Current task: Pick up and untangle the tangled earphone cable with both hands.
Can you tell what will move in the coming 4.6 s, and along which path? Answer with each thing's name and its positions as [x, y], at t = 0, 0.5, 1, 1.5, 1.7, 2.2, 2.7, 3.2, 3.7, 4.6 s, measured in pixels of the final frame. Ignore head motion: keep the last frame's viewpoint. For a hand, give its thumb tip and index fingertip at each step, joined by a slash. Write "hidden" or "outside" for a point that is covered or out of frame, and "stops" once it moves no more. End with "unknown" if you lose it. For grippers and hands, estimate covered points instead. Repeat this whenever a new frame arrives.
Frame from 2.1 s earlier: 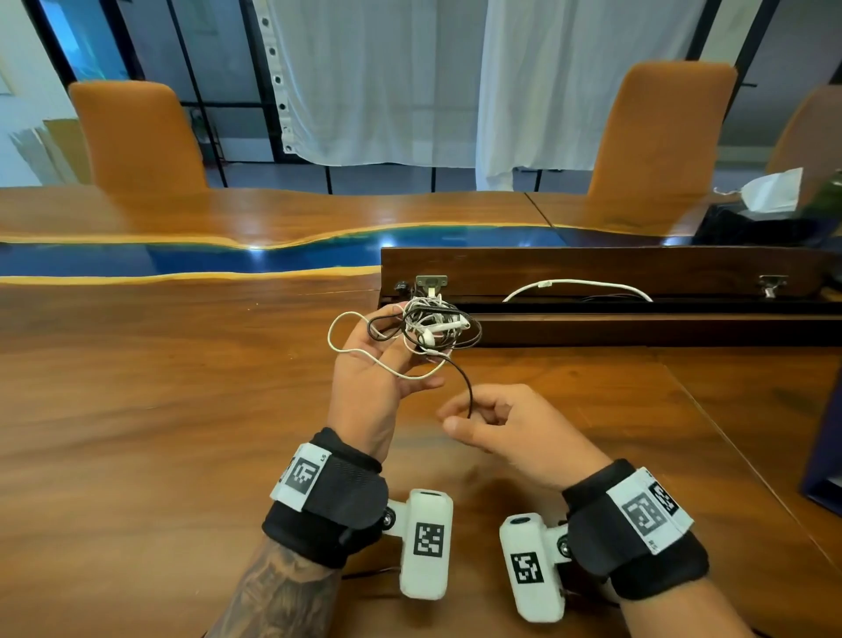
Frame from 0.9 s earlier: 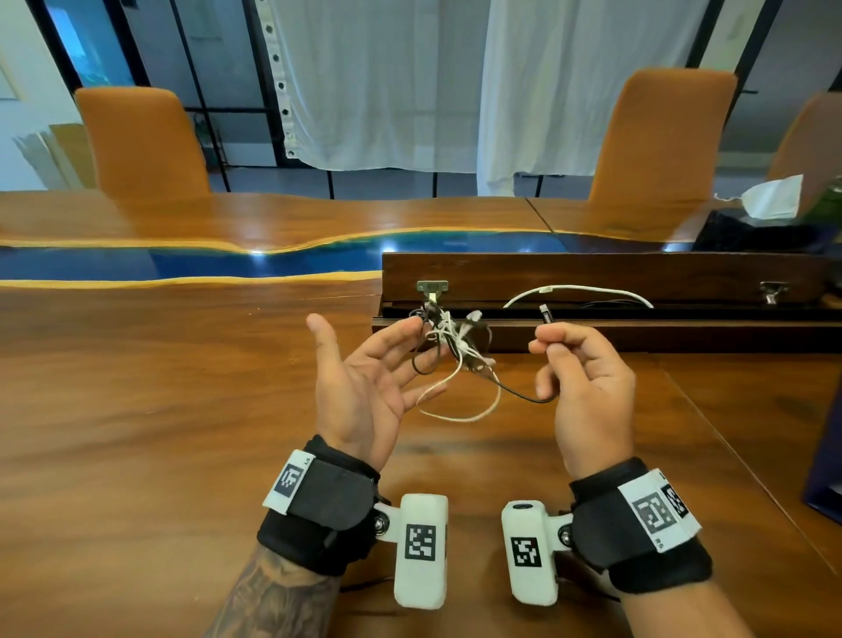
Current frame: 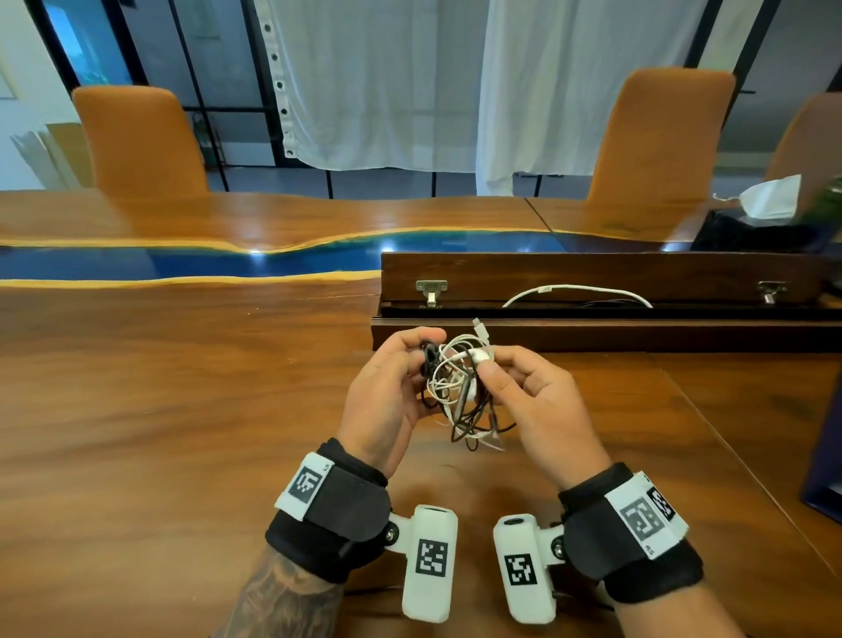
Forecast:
tangled black and white earphones: [460, 381] [467, 396] [466, 401] [464, 400] [470, 399] [464, 417] [479, 399] [471, 376] [482, 379] [470, 403]
left hand: [417, 352]/[446, 340] [457, 366]/[455, 360] [455, 368]/[458, 362] [443, 363]/[449, 359] [451, 364]/[457, 362] [466, 373]/[473, 373] [451, 370]/[458, 370] [456, 356]/[464, 343] [458, 364]/[460, 346] [457, 368]/[463, 356]
right hand: [486, 364]/[471, 349] [483, 365]/[476, 351] [497, 356]/[489, 349] [540, 344]/[538, 328] [506, 347]/[490, 346] [487, 364]/[475, 352] [616, 323]/[605, 322] [484, 358]/[490, 331] [480, 371]/[488, 360] [507, 360]/[503, 348]

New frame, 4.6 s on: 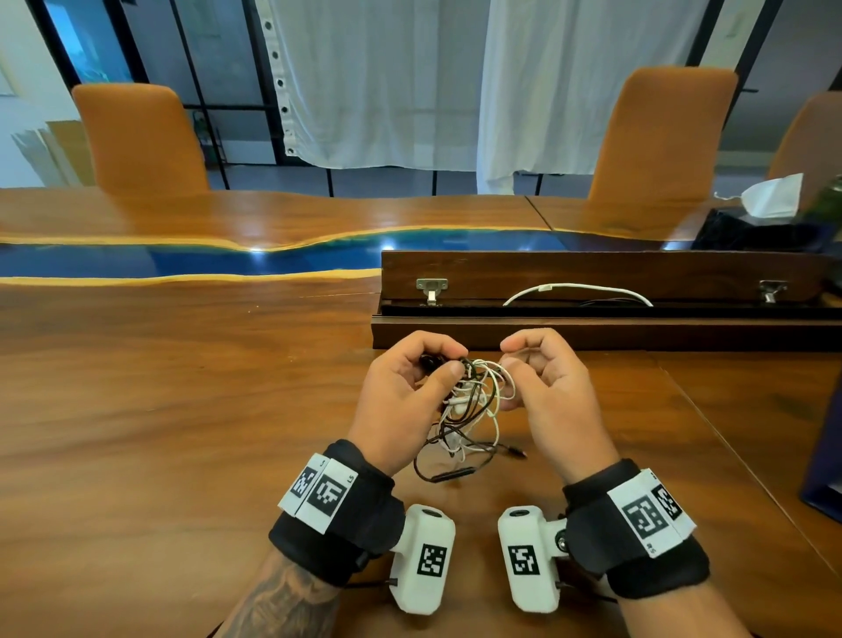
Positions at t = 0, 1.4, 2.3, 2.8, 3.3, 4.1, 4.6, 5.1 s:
tangled black and white earphones: [470, 401] [456, 399] [479, 374] [480, 379] [472, 390] [454, 376] stops
left hand: [456, 366]/[463, 354] [438, 362]/[450, 349] [473, 366]/[458, 354] [463, 359]/[477, 369] [453, 352]/[465, 354] [429, 360]/[434, 345] [435, 356]/[444, 345] [435, 348]/[448, 345]
right hand: [507, 358]/[502, 346] [536, 357]/[541, 334] [493, 363]/[492, 352] [502, 357]/[499, 356] [466, 377]/[468, 360] [553, 326]/[539, 332] [550, 334]/[554, 303] [463, 388]/[470, 359]

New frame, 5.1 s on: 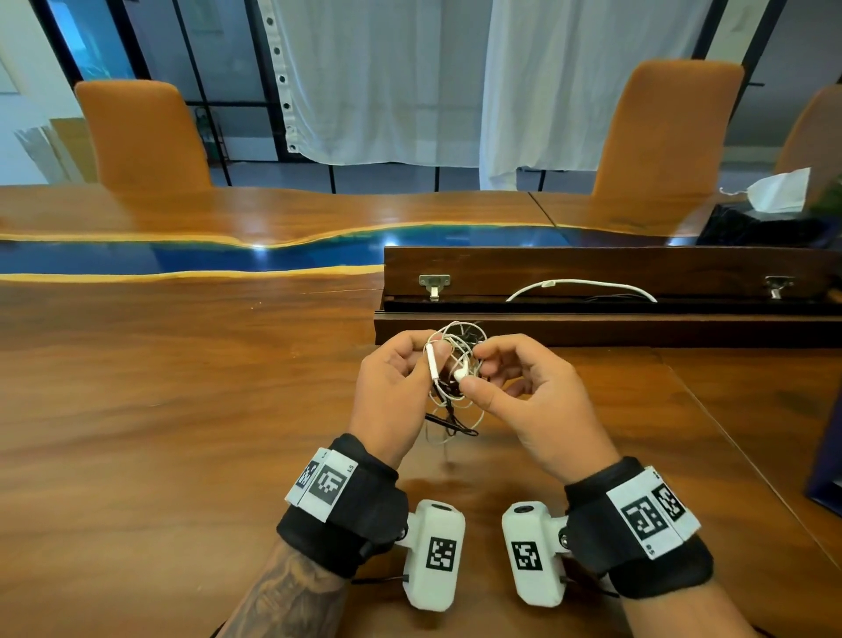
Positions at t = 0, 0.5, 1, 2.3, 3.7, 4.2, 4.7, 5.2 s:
tangled black and white earphones: [455, 372] [472, 375] [484, 384] [465, 374] [464, 376] [455, 365] [471, 387] [459, 387]
left hand: [439, 343]/[452, 341] [452, 350]/[474, 347] [467, 357]/[483, 355] [462, 365]/[458, 325] [461, 354]/[468, 339] [446, 343]/[445, 315] [460, 354]/[473, 340] [460, 362]/[472, 340]
right hand: [467, 383]/[474, 355] [470, 377]/[493, 351] [482, 367]/[486, 350] [487, 365]/[485, 348] [481, 369]/[483, 347] [472, 373]/[479, 350] [490, 365]/[477, 350] [477, 367]/[472, 351]

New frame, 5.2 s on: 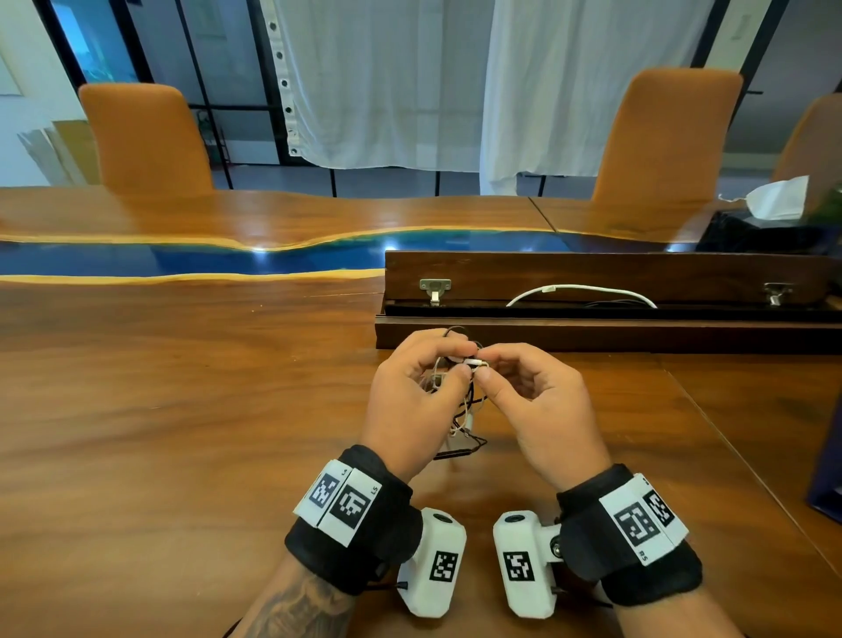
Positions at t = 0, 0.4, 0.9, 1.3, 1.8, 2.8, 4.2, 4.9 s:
tangled black and white earphones: [460, 392] [463, 392] [459, 400] [460, 370] [490, 400] [475, 391] [479, 384] [468, 382]
left hand: [461, 367]/[473, 346] [455, 362]/[466, 337] [432, 347]/[447, 330] [432, 343]/[437, 321] [468, 380]/[487, 360] [454, 354]/[469, 350] [472, 373]/[470, 357] [434, 347]/[440, 345]
right hand: [478, 372]/[474, 357] [477, 373]/[474, 366] [497, 355]/[481, 364] [543, 332]/[527, 333] [541, 336]/[537, 333] [494, 374]/[493, 350] [505, 378]/[483, 347] [504, 380]/[500, 346]

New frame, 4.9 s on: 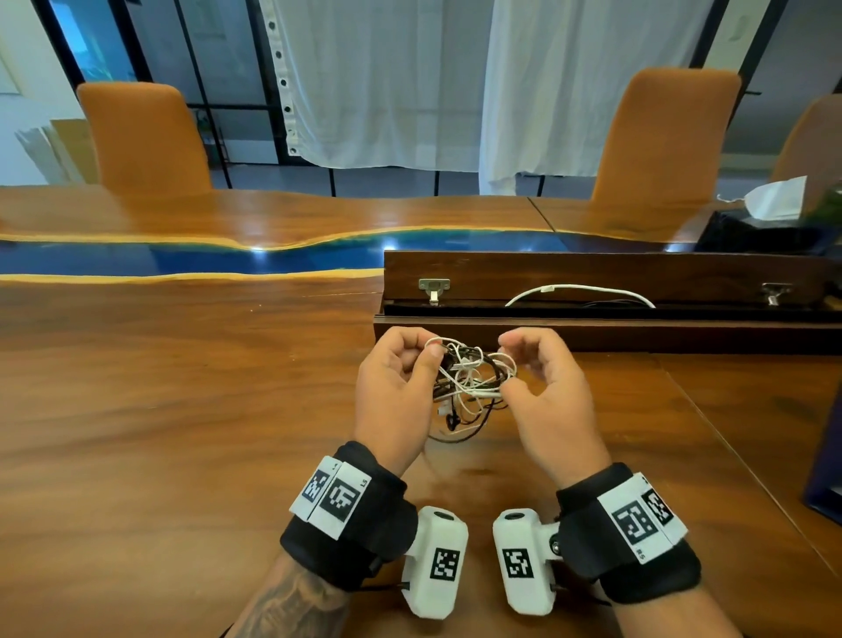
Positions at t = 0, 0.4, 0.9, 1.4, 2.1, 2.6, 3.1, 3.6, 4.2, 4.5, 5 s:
tangled black and white earphones: [467, 381] [464, 390] [461, 388] [482, 394] [478, 380] [470, 386] [466, 385] [460, 391] [459, 393] [481, 395] [467, 388]
left hand: [432, 346]/[439, 344] [436, 350]/[443, 349] [440, 349]/[448, 336] [461, 346]/[451, 337] [444, 356]/[456, 358] [444, 352]/[452, 356] [447, 351]/[454, 341] [444, 364]/[455, 347] [448, 359]/[451, 336] [465, 374]/[473, 340] [447, 362]/[445, 333]
right hand: [503, 379]/[498, 345] [482, 369]/[469, 346] [477, 377]/[476, 363] [502, 355]/[505, 356] [520, 354]/[510, 352] [508, 354]/[504, 345] [494, 360]/[501, 345] [486, 372]/[472, 368] [466, 379]/[469, 361] [490, 361]/[492, 348] [481, 370]/[468, 360]

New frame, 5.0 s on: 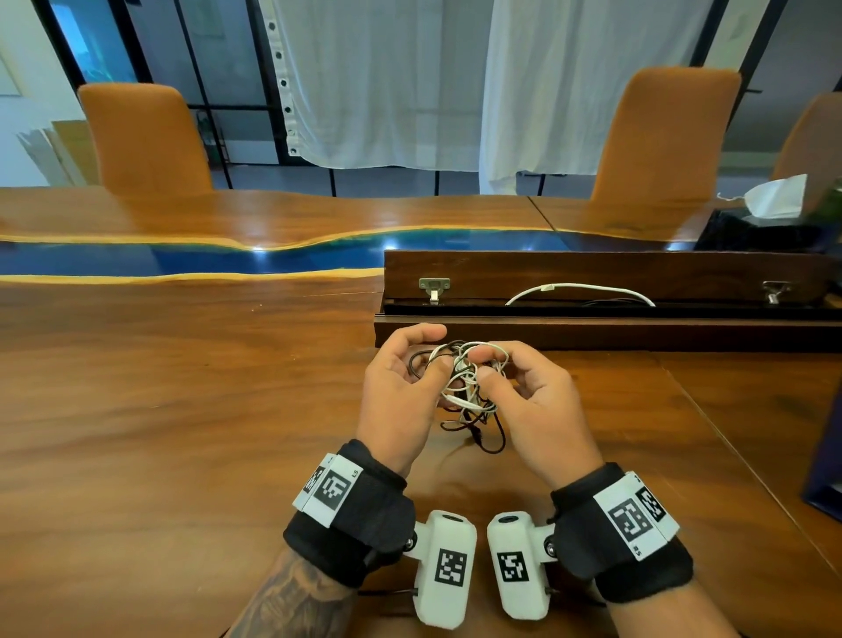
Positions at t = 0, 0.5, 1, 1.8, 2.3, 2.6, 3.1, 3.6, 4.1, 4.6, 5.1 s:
tangled black and white earphones: [467, 385] [468, 397] [464, 408] [465, 404] [467, 409] [464, 407] [457, 410] [459, 394] [451, 399] [455, 391] [459, 397]
left hand: [447, 360]/[444, 331] [448, 370]/[451, 352] [449, 390]/[448, 361] [454, 394]/[452, 358] [457, 386]/[463, 383] [455, 385]/[464, 376] [446, 375]/[453, 387] [433, 370]/[442, 369] [429, 375]/[437, 364] [434, 370]/[433, 342] [446, 386]/[446, 364]
right hand: [480, 368]/[468, 358] [477, 377]/[473, 371] [477, 406]/[473, 378] [473, 395]/[478, 381] [484, 390]/[477, 379] [477, 378]/[475, 385] [481, 391]/[468, 383] [497, 366]/[487, 356] [480, 375]/[464, 387] [472, 390]/[475, 370] [474, 387]/[473, 363]

